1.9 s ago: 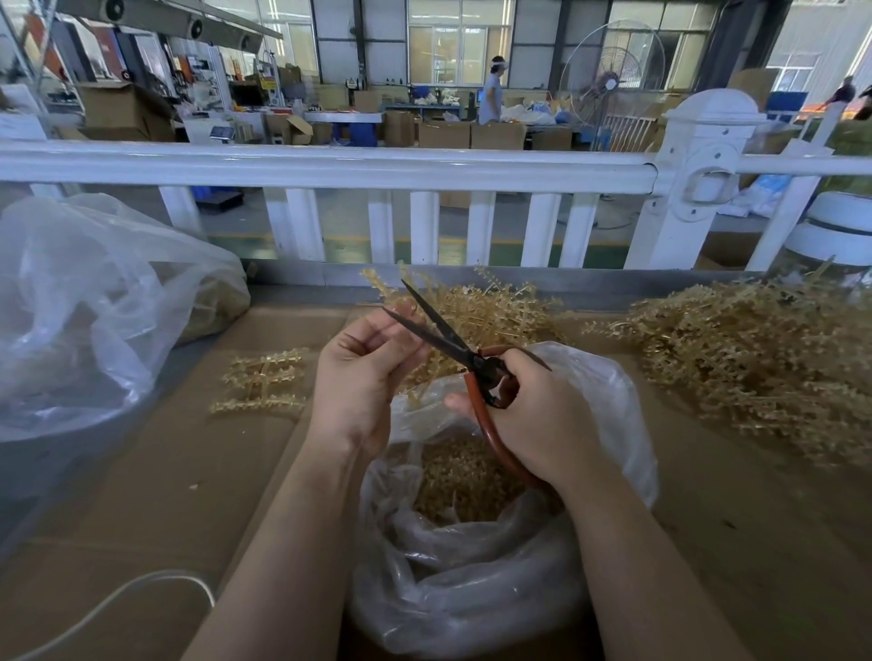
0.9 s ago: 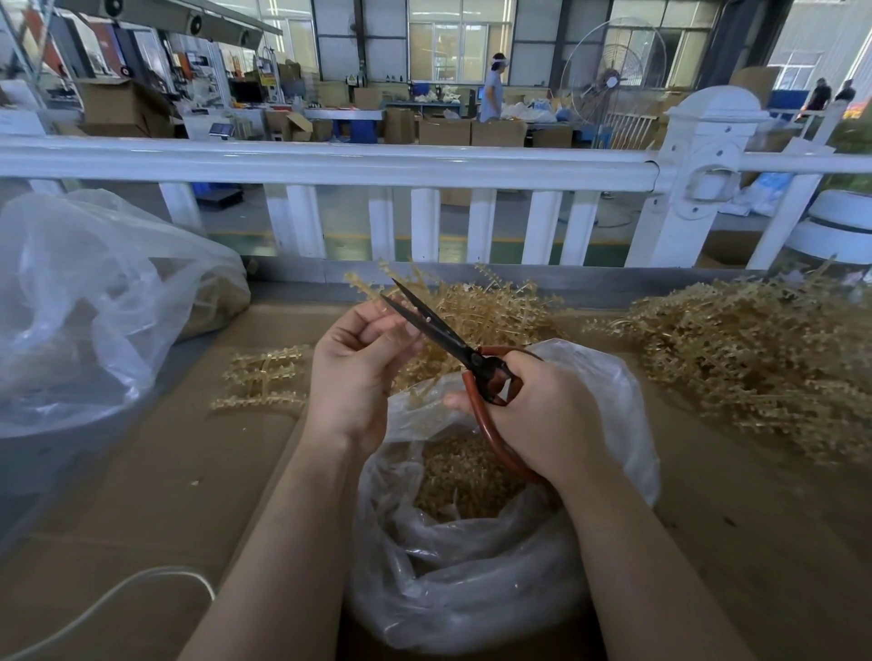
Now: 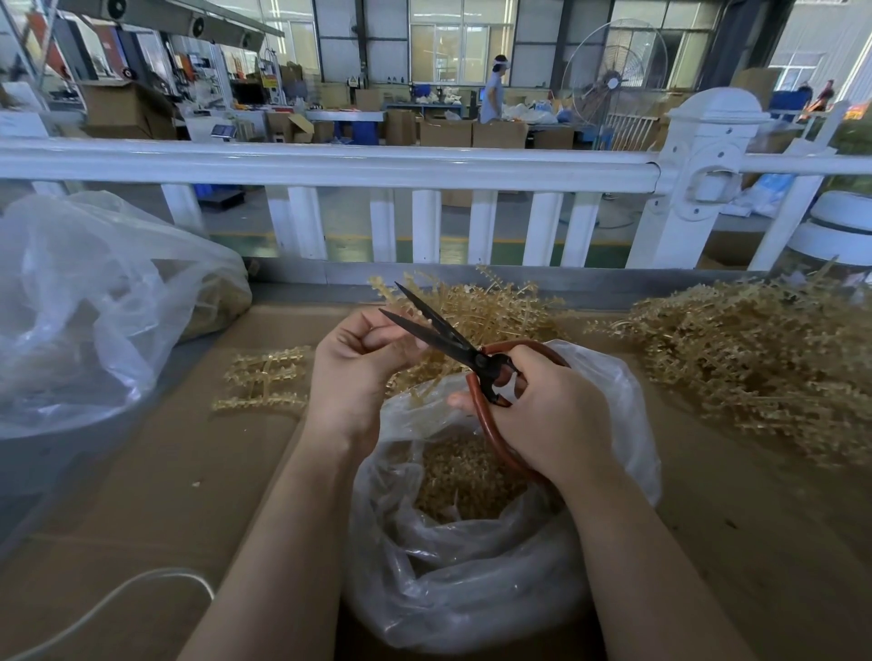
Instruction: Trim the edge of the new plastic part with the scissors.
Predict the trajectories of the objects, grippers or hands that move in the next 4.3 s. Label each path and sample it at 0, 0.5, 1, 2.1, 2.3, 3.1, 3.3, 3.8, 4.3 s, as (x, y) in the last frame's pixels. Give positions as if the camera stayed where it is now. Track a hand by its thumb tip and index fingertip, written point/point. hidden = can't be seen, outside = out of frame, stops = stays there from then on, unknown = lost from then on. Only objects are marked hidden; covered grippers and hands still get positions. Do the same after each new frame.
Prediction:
red-handled scissors: (481, 363) (479, 365) (482, 363) (483, 359) (485, 361) (481, 362) (482, 364) (504, 339) (499, 339)
gold plastic sprig: (409, 318) (406, 319) (409, 320) (414, 321) (415, 321) (421, 324) (426, 324) (449, 340) (458, 348)
left hand: (430, 345)/(417, 326) (424, 347)/(412, 329) (420, 341)/(419, 326) (429, 342)/(433, 340) (431, 341)/(432, 340) (432, 339)/(436, 329) (427, 336)/(426, 325) (455, 345)/(456, 342) (466, 354)/(458, 351)
right hand: (450, 389)/(483, 370) (452, 391)/(479, 373) (451, 388)/(488, 384) (455, 385)/(496, 380) (454, 387)/(490, 378) (450, 390)/(484, 388) (454, 388)/(480, 386) (470, 357)/(482, 381) (472, 367)/(476, 370)

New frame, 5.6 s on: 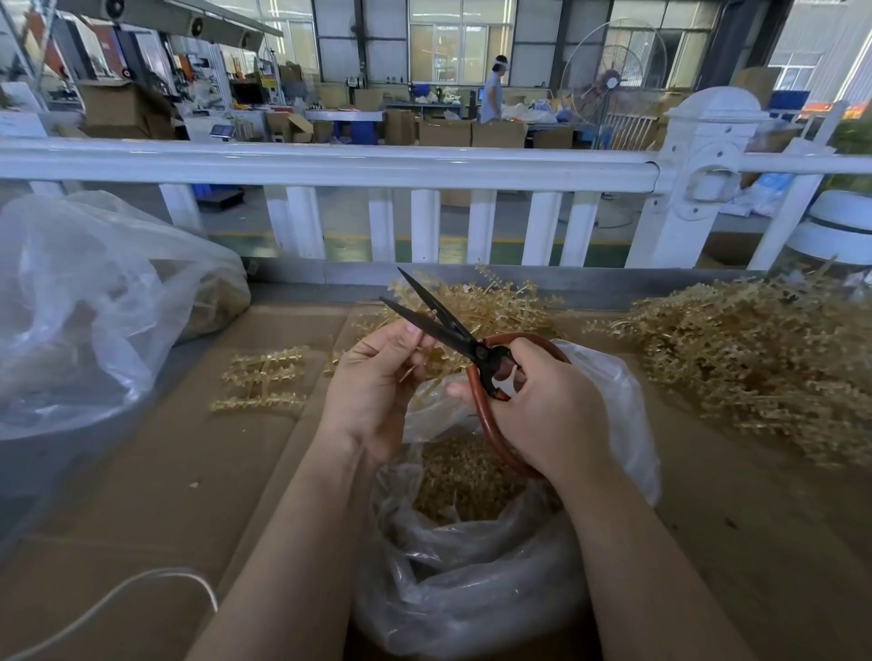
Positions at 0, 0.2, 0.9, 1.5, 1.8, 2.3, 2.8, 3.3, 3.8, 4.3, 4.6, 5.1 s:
left hand: (425, 332)/(433, 337) (426, 331)/(436, 329) (425, 325)/(430, 329) (427, 332)/(428, 328) (432, 341)/(415, 336) (430, 354)/(431, 344) (434, 344)/(431, 332) (429, 338)/(425, 336) (431, 343)/(438, 341) stops
right hand: (449, 383)/(502, 385) (454, 382)/(493, 375) (455, 384)/(503, 386) (455, 384)/(497, 382) (459, 382)/(498, 377) (451, 385)/(489, 377) (454, 384)/(489, 375) (457, 383)/(490, 379) (461, 384)/(488, 372) (458, 385)/(485, 367) (456, 386)/(490, 378) (451, 383)/(496, 382)

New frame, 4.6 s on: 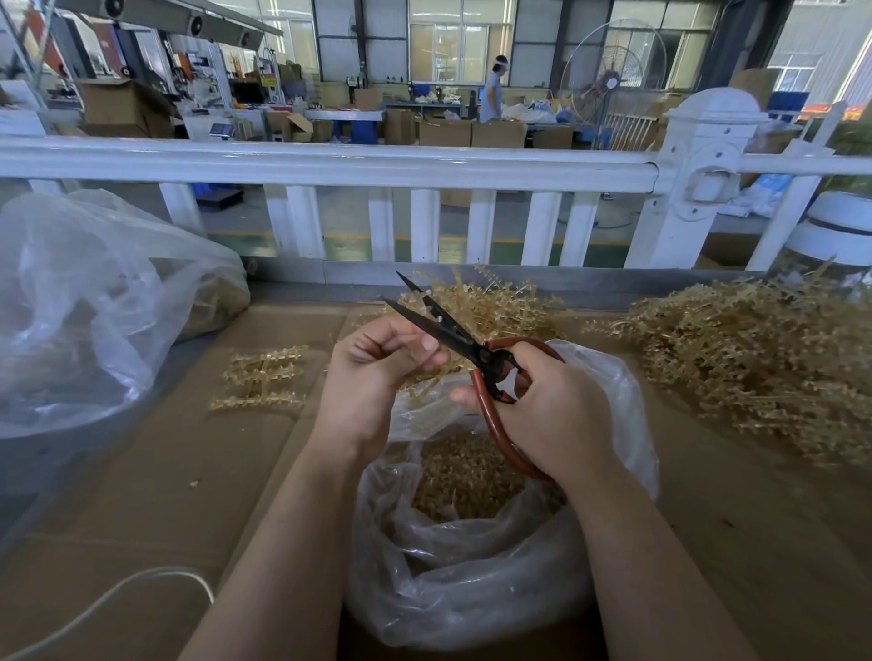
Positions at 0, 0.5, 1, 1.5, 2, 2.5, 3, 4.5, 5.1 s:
red-handled scissors: (485, 357) (483, 356) (486, 357) (484, 359) (487, 358) (487, 358) (486, 359) (549, 323) (560, 322)
gold plastic sprig: (440, 333) (438, 333) (441, 334) (433, 337) (436, 348) (433, 352) (433, 354) (458, 361) (292, 324)
left hand: (434, 348)/(436, 344) (433, 347)/(434, 342) (435, 347)/(434, 345) (411, 326)/(422, 329) (419, 333)/(433, 327) (420, 332)/(429, 328) (418, 332)/(428, 325) (438, 340)/(450, 344) (274, 331)/(293, 334)
right hand: (454, 386)/(488, 378) (449, 383)/(494, 382) (455, 381)/(490, 377) (456, 387)/(489, 378) (457, 382)/(492, 373) (457, 378)/(491, 372) (453, 384)/(495, 380) (502, 351)/(499, 356) (518, 337)/(513, 362)

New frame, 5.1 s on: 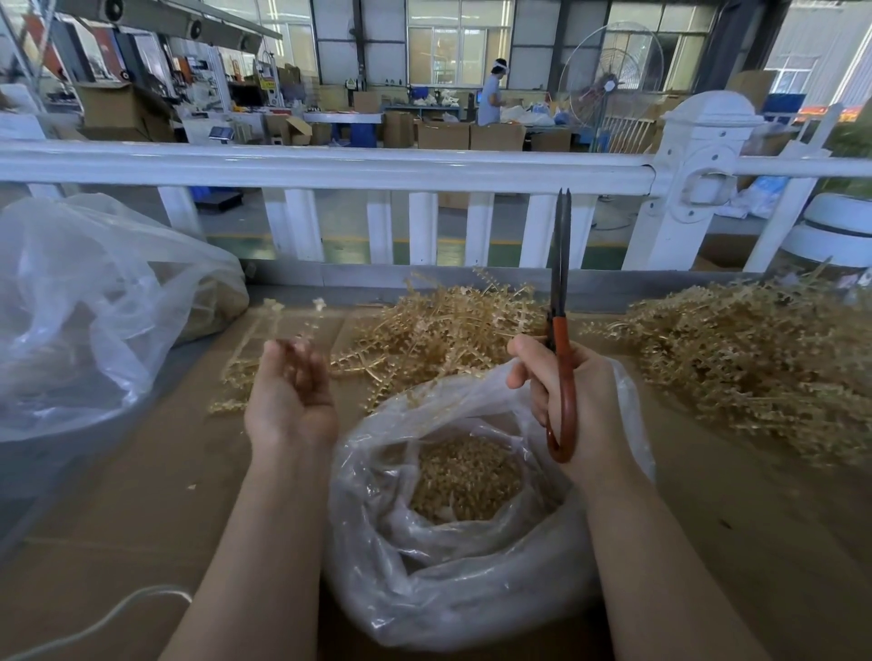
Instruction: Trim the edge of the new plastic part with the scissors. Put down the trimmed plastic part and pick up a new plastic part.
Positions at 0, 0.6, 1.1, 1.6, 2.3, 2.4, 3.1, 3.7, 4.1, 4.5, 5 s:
red-handled scissors: (557, 324) (528, 333) (539, 332) (552, 320) (523, 333) (522, 332) (529, 330) (519, 333) (512, 332) (513, 329) (497, 346)
gold plastic sprig: (290, 327) (290, 360) stops
gold plastic sprig: hidden hidden (479, 354) (477, 341) (463, 340) (462, 340) (452, 347) (454, 363) (450, 380) (432, 371) (420, 364)
left hand: (273, 334)/(292, 337) (454, 361)/(431, 342) (476, 367)/(477, 360) (480, 356)/(468, 395) (457, 387)/(453, 354) (443, 385)/(451, 349) (443, 355)/(448, 353) (444, 368)/(444, 357) (469, 363)/(458, 373) (444, 345)/(446, 347) (437, 345)/(430, 335)
right hand: (515, 340)/(511, 364) (496, 348)/(504, 382) (512, 335)/(495, 364) (492, 365)/(505, 344) (483, 364)/(480, 385) (489, 346)/(480, 376) (492, 354)/(479, 364) (479, 368)/(479, 369) (472, 367)/(476, 368) (472, 353)/(479, 366) (463, 368)/(488, 370)

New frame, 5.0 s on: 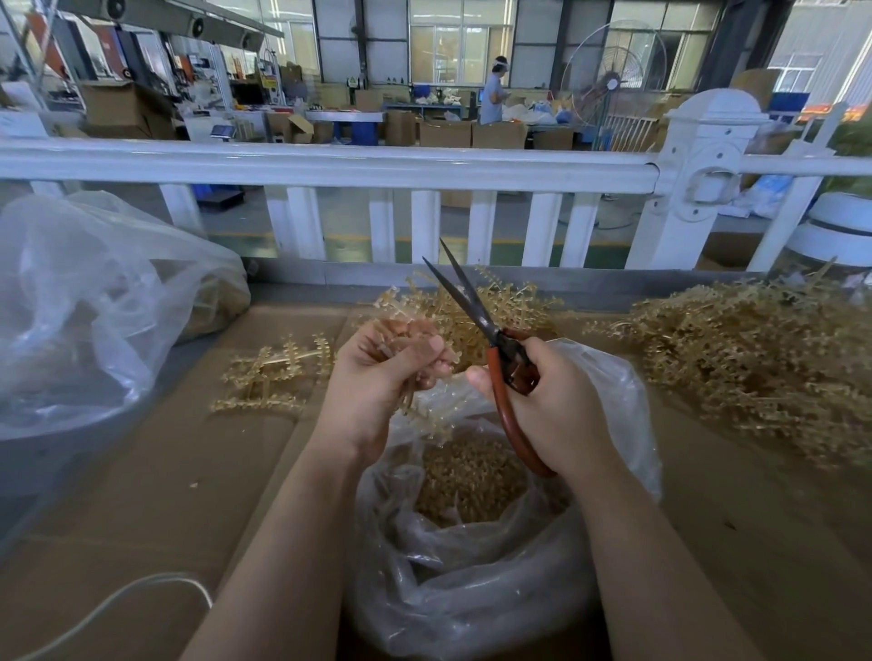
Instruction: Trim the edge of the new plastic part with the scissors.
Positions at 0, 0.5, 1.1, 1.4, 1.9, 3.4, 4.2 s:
red-handled scissors: (501, 345) (484, 361) (481, 365) stops
gold plastic sprig: (424, 363) (419, 366) (415, 361) (413, 360) (409, 352) (414, 366) (415, 365)
left hand: (441, 343)/(434, 333) (425, 335)/(429, 340) (425, 341)/(429, 346) (420, 340)/(426, 345) (409, 329)/(414, 339) (416, 342)/(425, 340) (416, 340)/(426, 334)
right hand: (467, 366)/(492, 369) (456, 390)/(485, 376) (454, 396)/(483, 382) (454, 397)/(483, 384) (449, 395)/(477, 382) stops

